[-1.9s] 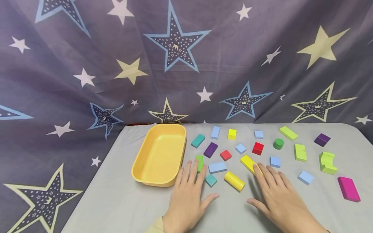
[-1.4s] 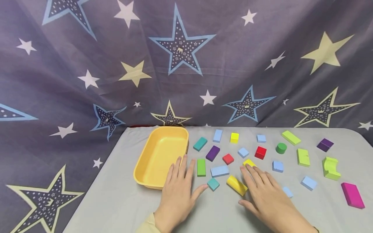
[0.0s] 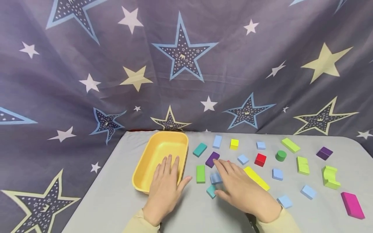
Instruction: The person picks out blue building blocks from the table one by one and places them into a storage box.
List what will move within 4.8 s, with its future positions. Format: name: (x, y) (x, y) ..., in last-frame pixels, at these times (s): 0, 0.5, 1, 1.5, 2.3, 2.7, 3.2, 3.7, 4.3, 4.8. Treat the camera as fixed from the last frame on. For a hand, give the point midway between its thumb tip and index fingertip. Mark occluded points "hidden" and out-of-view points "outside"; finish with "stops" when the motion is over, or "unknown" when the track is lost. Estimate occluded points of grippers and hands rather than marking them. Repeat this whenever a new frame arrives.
light blue rectangular block: (216, 177) (216, 177) (216, 177) (216, 177) (215, 178) (215, 177) (213, 176) (212, 174) (208, 171) (207, 171)

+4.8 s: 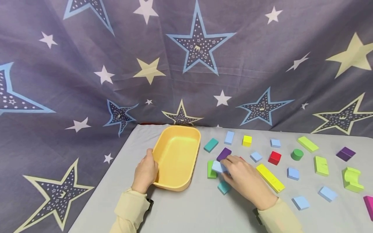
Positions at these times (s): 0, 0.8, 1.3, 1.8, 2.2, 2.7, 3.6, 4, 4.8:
light blue rectangular block: (220, 168) (216, 164) (210, 160) (208, 159) (203, 161) (196, 164) (186, 169) (184, 172) (183, 172)
right hand: (217, 169) (213, 165) (207, 159) (204, 159) (199, 161) (192, 165) (183, 168) (182, 169) (180, 170)

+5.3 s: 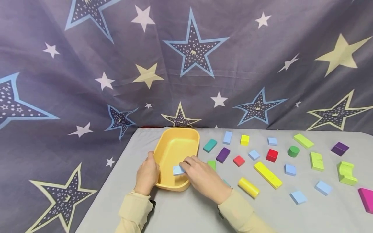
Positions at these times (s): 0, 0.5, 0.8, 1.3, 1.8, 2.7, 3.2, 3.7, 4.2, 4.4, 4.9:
light blue rectangular block: (180, 170) (177, 171) (177, 171) (176, 172) (175, 178) (176, 179) (176, 181) stops
right hand: (178, 168) (174, 171) (174, 171) (174, 173) (173, 177) (172, 178) (176, 179) (173, 174) (170, 165) (172, 162) (176, 150)

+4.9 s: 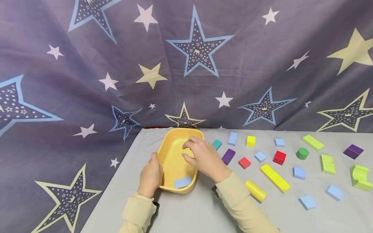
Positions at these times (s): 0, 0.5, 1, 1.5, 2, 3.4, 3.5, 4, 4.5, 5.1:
right hand: (179, 151) (189, 144) (197, 139) (202, 136) (207, 134) (218, 137) (219, 138) (226, 139) (225, 143) (220, 145)

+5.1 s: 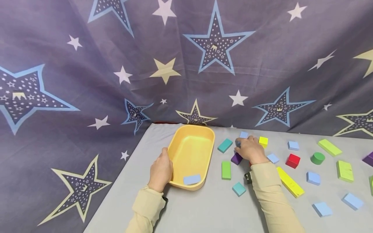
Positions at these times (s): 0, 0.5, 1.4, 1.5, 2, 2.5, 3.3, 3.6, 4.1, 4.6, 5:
light blue rectangular block: (243, 137) (242, 138) (239, 136) (240, 135) (238, 132) (235, 130) (230, 130) (227, 131) (223, 132) (220, 133) (218, 133)
right hand: (231, 144) (233, 143) (233, 139) (233, 138) (231, 136) (229, 135) (223, 135) (221, 136) (217, 137) (213, 139) (212, 140)

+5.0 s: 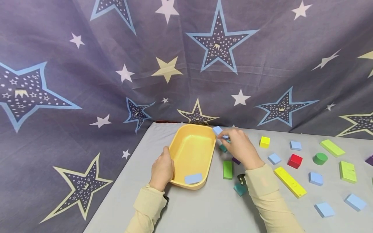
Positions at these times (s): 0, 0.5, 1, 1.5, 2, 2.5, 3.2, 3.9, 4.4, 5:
light blue rectangular block: (220, 133) (219, 134) (216, 135) (212, 138) (210, 141) (207, 142) (206, 144) (209, 150) (206, 153) (204, 154)
right hand: (214, 139) (213, 140) (211, 141) (207, 144) (204, 147) (203, 148) (202, 148) (200, 151) stops

